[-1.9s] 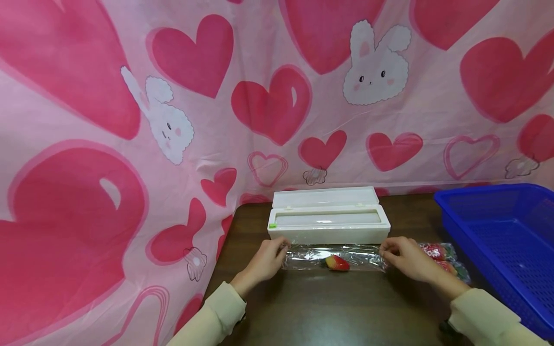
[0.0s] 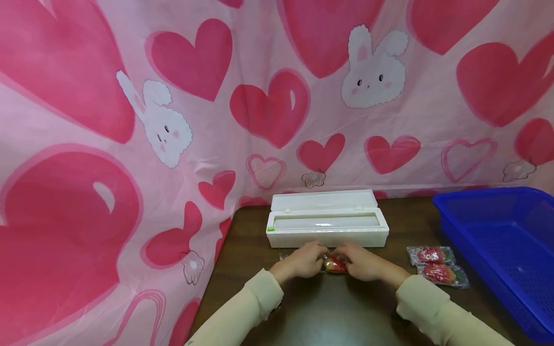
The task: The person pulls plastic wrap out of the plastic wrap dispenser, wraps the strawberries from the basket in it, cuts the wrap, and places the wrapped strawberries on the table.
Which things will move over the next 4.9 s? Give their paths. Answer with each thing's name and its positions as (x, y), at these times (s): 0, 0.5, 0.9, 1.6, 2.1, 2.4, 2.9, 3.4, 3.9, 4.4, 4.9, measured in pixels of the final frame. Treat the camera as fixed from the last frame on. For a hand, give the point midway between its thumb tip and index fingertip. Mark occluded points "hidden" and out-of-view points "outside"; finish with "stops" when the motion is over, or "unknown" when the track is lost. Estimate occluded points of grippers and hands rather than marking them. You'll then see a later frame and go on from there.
left hand: (328, 261) (309, 263) (291, 266) (294, 273) (300, 279) (290, 279) (284, 280) (288, 281) (293, 256) (290, 251) (287, 254)
right hand: (342, 264) (366, 268) unknown

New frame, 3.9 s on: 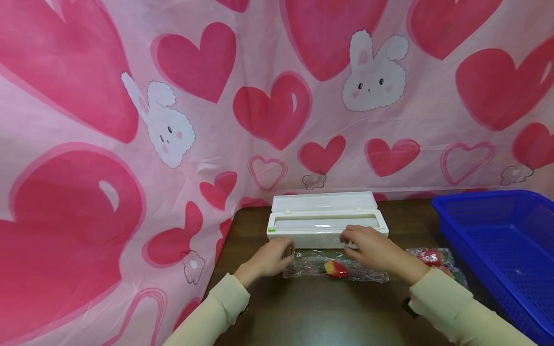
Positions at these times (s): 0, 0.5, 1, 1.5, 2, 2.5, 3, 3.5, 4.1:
green slide cutter: (272, 230) (272, 230) (271, 230) (287, 230) (339, 228) (372, 227) (380, 227) stops
left hand: (294, 257) (290, 251) (287, 255) (288, 252) (288, 252) (288, 251) (288, 255) (295, 280) (294, 274)
right hand: (343, 250) (285, 232) (276, 240) (294, 242) (345, 239) (379, 240) (385, 241) (377, 283) (373, 279)

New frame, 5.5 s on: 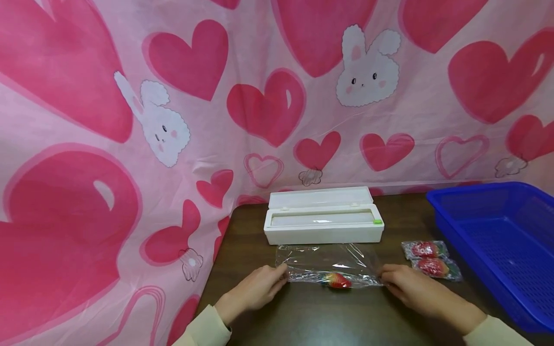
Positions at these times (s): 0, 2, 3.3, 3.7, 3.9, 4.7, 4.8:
red and yellow strawberry: (338, 281) (334, 272) stops
clear plastic wrap sheet: (332, 269) (324, 266) (325, 267) (328, 264) (329, 267) (319, 267) (317, 267)
left hand: (287, 286) (287, 285) (288, 268) (306, 271) (303, 278) (292, 268) (302, 267)
right hand: (385, 291) (374, 277) (377, 269) (359, 267) (364, 279) (349, 268) (339, 270)

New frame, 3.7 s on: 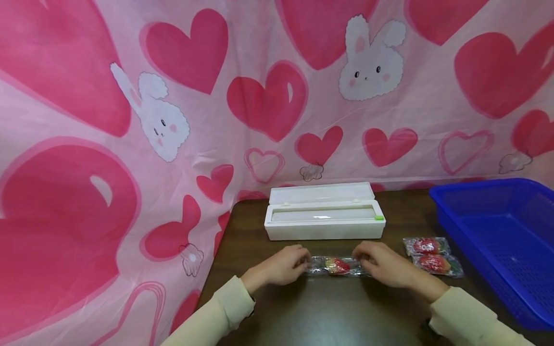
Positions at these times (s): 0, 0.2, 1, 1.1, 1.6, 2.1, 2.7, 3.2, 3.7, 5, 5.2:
red and yellow strawberry: (337, 266) (338, 268) (337, 266) (336, 266) (333, 264) (332, 258) (333, 255) (332, 254) (334, 262) (331, 256) (331, 256)
clear plastic wrap sheet: (334, 266) (334, 268) (326, 266) (324, 266) (325, 264) (325, 257) (326, 254) (326, 253) (328, 261) (325, 255) (325, 255)
left hand: (307, 268) (304, 274) (293, 264) (303, 264) (317, 268) (328, 262) (329, 255) (329, 251) (334, 265) (326, 257) (326, 257)
right hand: (360, 263) (365, 275) (350, 264) (340, 267) (332, 270) (330, 266) (333, 262) (333, 264) (332, 267) (331, 257) (332, 256)

